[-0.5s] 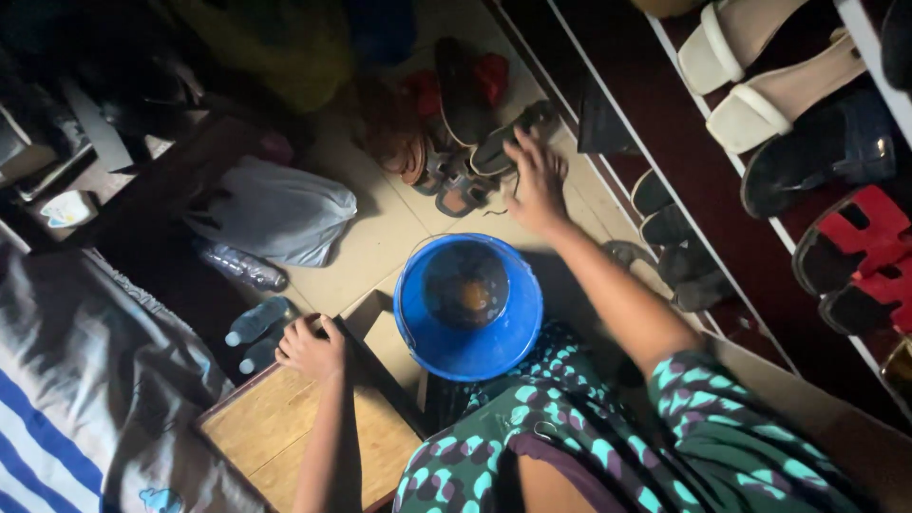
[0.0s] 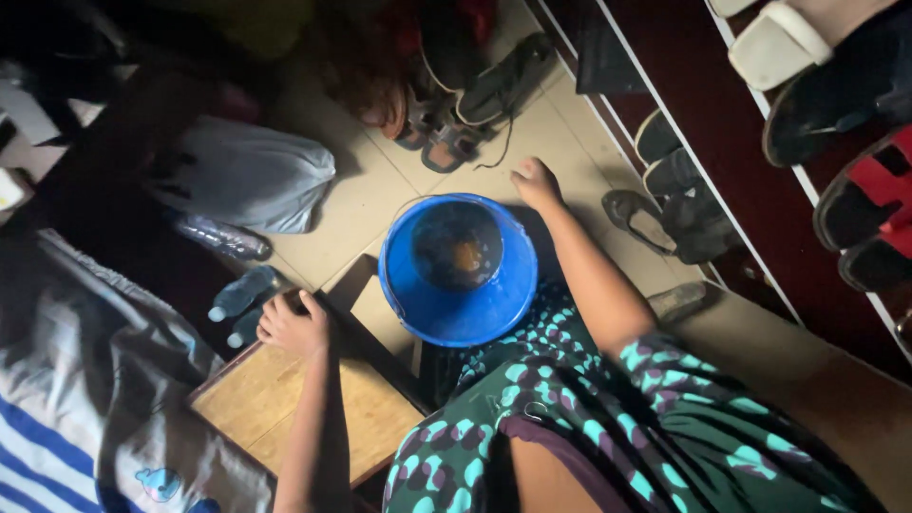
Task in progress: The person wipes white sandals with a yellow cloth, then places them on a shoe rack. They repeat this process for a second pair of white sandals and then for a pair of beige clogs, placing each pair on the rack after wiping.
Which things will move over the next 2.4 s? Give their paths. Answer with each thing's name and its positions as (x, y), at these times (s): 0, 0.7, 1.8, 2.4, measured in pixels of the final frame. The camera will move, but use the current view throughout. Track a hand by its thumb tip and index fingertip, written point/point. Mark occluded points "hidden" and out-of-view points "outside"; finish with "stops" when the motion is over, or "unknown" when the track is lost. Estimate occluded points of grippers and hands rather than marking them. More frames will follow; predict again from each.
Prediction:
dark ballet flat shoe: (680, 301) (691, 269) (605, 201) (576, 176)
dark ballet flat shoe: (638, 222) (638, 222) (638, 222) (652, 172)
left hand: (304, 295)/(285, 297) (277, 288)/(250, 292) (293, 287)/(278, 293) (292, 293)/(288, 294)
right hand: (509, 175)/(523, 168) (638, 277)/(659, 278) (556, 198)/(559, 202) (603, 193)/(626, 176)

